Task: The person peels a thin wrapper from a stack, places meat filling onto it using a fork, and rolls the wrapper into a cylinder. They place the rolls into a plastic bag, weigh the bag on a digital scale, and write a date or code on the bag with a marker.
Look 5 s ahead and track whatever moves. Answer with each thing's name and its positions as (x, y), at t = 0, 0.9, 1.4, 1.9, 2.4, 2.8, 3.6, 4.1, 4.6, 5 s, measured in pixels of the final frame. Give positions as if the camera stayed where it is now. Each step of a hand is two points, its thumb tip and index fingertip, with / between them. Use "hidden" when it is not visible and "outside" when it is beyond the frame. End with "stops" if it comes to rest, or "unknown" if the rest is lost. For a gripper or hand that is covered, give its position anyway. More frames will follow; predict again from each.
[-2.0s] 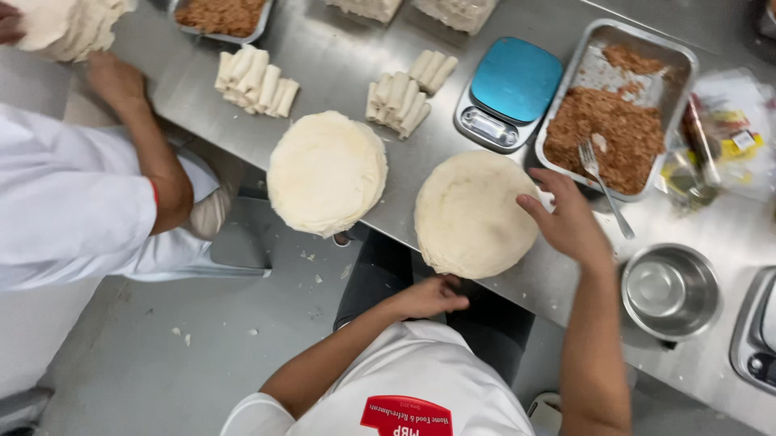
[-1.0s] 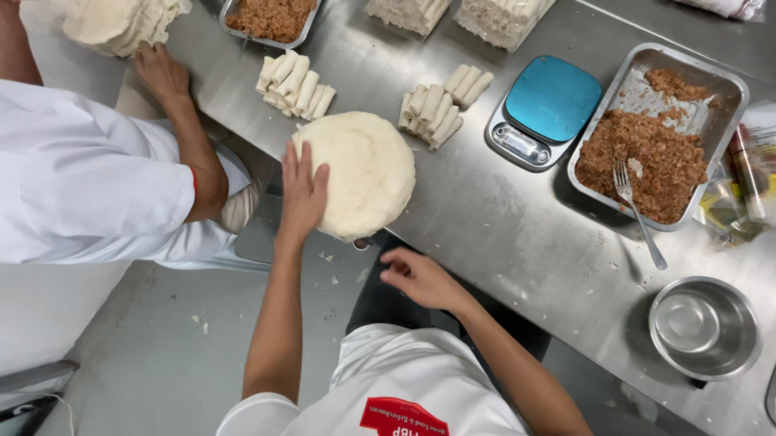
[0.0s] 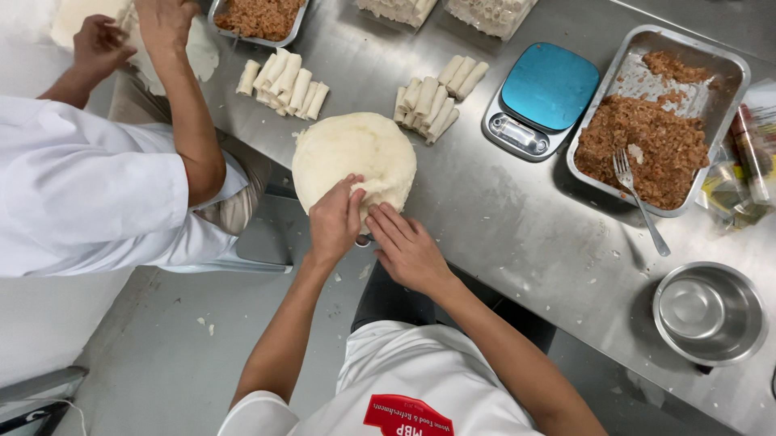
small stack of round wrappers: hidden (504, 241) (534, 247) (547, 265) (520, 250) (508, 250) (566, 264) (511, 254) (511, 253) (537, 266)
left hand: (365, 190)/(361, 183) (512, 296)/(509, 292) (533, 258)/(523, 278) (340, 159)/(353, 154) (343, 187)/(301, 187) (368, 177)/(330, 156) (367, 172)/(370, 177) (405, 191)/(404, 176) (504, 258)/(503, 258) (374, 174)/(373, 161)
right hand: (375, 247)/(364, 218) (539, 277)/(525, 258) (562, 297)/(550, 290) (595, 308)/(590, 301) (534, 290)/(565, 269) (559, 288)/(552, 287) (603, 290)/(604, 276) (570, 292)/(565, 284) (562, 284)/(554, 280) (568, 279)/(570, 267)

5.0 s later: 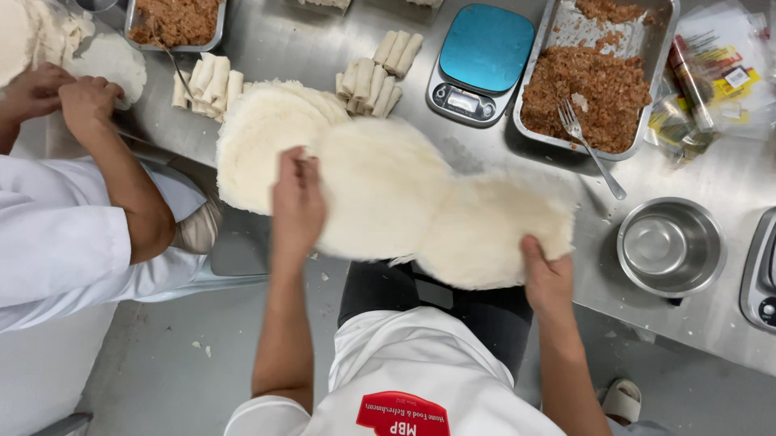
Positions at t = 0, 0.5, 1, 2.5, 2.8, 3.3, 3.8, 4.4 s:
small stack of round wrappers: (497, 230) (469, 210) (470, 218) hidden hidden hidden hidden hidden
metal fork: (590, 149) (590, 149) (590, 149) (590, 149) (591, 148) (624, 142) (591, 126) (523, 240)
left hand: (311, 167)/(309, 154) (397, 206)/(389, 189) (469, 213)/(466, 217) (490, 255)/(489, 252) (523, 220)/(530, 215) (501, 212)/(508, 214) (499, 215)/(508, 215) (459, 213)/(467, 192)
right hand: (530, 238)/(531, 225) (500, 251)/(507, 244) (494, 242)/(495, 236) (526, 223)/(524, 202) (591, 165)/(626, 155) (622, 166)/(634, 161) (617, 129)/(616, 136) (551, 273)/(541, 255)

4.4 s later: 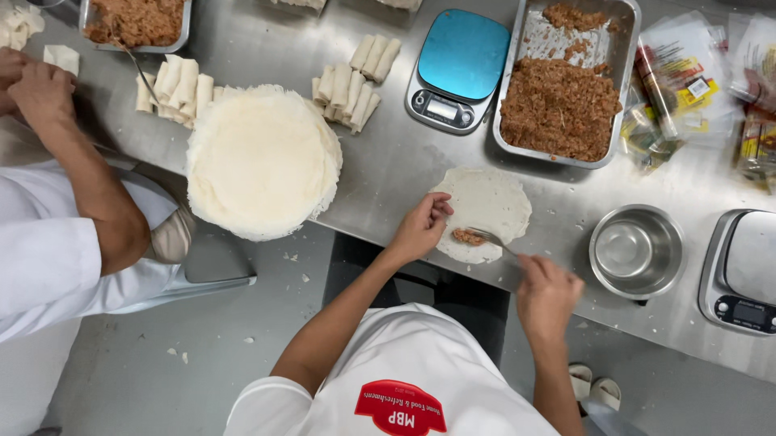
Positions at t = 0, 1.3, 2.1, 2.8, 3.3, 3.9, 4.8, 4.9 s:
metal fork: (503, 246) (582, 147) stops
left hand: (440, 218)/(448, 198) (480, 240)/(475, 242) (463, 239)/(462, 235) (452, 249)/(465, 235) (462, 251)/(469, 245) (455, 244)/(468, 234) (478, 226)/(479, 225) (478, 229)/(478, 225)
right hand: (530, 277)/(520, 260) (489, 218)/(489, 199) (482, 250)/(483, 248) (486, 254)/(488, 235) (473, 258)/(473, 248) (472, 261)/(476, 246) (487, 222)/(488, 219) (485, 230)/(490, 223)

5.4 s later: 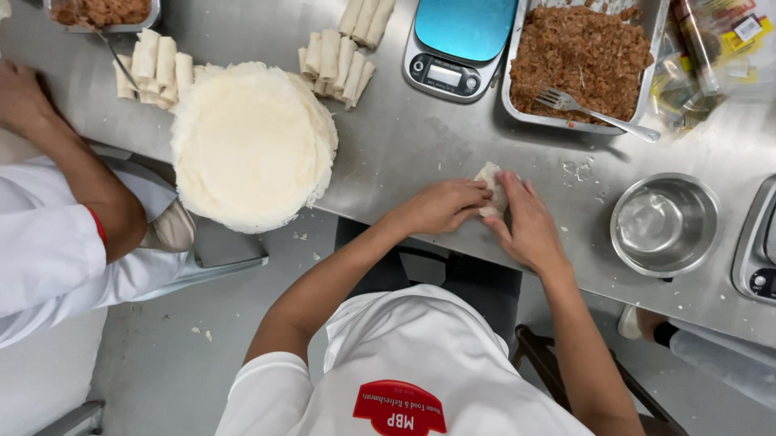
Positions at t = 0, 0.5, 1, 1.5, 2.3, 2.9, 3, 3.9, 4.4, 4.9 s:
thin spring roll wrapper: (491, 191) (495, 189) (503, 185) (494, 183) (447, 154) (427, 63) (469, 39) (484, 22) stops
printed clear plastic bag: hidden hidden hidden hidden hidden hidden hidden outside (734, 1) (707, 19)
bunch of spring rolls: (366, 19) (366, 19) (366, 19) (366, 19) (366, 19) (366, 19) (366, 19) (458, 3) (449, 15) (449, 15)
left hand: (482, 213)/(484, 207) (477, 196)/(478, 192) (490, 179)/(489, 177) (488, 195)/(499, 176) (456, 130)/(456, 131) (447, 35)/(436, 30) outside/(487, 3) (477, 14)/outside (411, 80)/(412, 66) (420, 174)/(426, 163)
right hand: (481, 217)/(503, 173) (496, 207)/(498, 199) (514, 191)/(512, 181) (496, 195)/(501, 181) (471, 213)/(481, 186) (565, 124)/(566, 111) (544, 140)/(544, 122) (503, 152)/(507, 133) (742, 23)/(748, 23) (698, 60)/(708, 56)

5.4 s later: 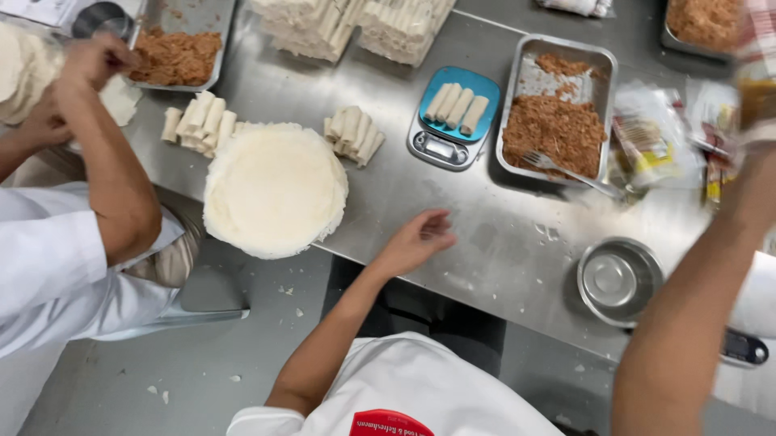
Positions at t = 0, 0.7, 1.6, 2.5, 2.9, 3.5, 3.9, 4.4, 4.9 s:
printed clear plastic bag: (754, 79) (497, 233) (456, 239) (461, 234) stops
white marker with black cap: hidden hidden (502, 288) (397, 224) (393, 224) (393, 226) (393, 236) (413, 240) (435, 242)
left hand: (456, 242)/(449, 212) (433, 213)/(440, 204) (461, 275)/(472, 252) (419, 219)/(407, 229) (404, 222)/(399, 230) (407, 224)/(401, 234) (406, 232)/(399, 242) (426, 238)/(418, 249) (447, 243)/(438, 252)
right hand: (772, 98)/(760, 99) (561, 274)/(545, 268) (523, 299)/(509, 309) (480, 250)/(496, 260) stops

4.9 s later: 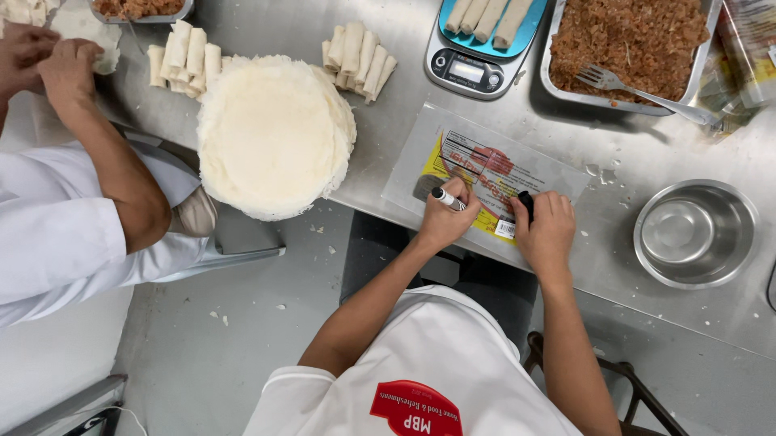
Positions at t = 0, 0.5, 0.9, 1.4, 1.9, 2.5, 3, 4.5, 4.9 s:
printed clear plastic bag: (485, 182) (485, 182) (483, 186) (483, 186) (477, 190) (520, 187) (480, 198) (485, 178) (485, 178)
white marker with black cap: (452, 201) (454, 203) (469, 201) (530, 268) (625, 277) (748, 290) stops
bunch of spring rolls: (475, 16) (475, 16) (475, 16) (475, 16) (475, 16) (475, 16) (475, 16) (491, 10) outside
left hand: (471, 194)/(460, 206) (475, 195)/(463, 206) (504, 203)/(484, 213) (501, 204)/(517, 160) (396, 226)/(408, 209) (513, 169)/(508, 136) (472, 129)/(472, 146) (468, 2)/outside outside
right hand: (511, 199)/(531, 207) (511, 199)/(531, 211) (492, 235)/(498, 220) (556, 288)/(570, 303) (706, 260)/(730, 257) (516, 201)/(522, 90) (515, 170)/(521, 177) (493, 19)/outside outside

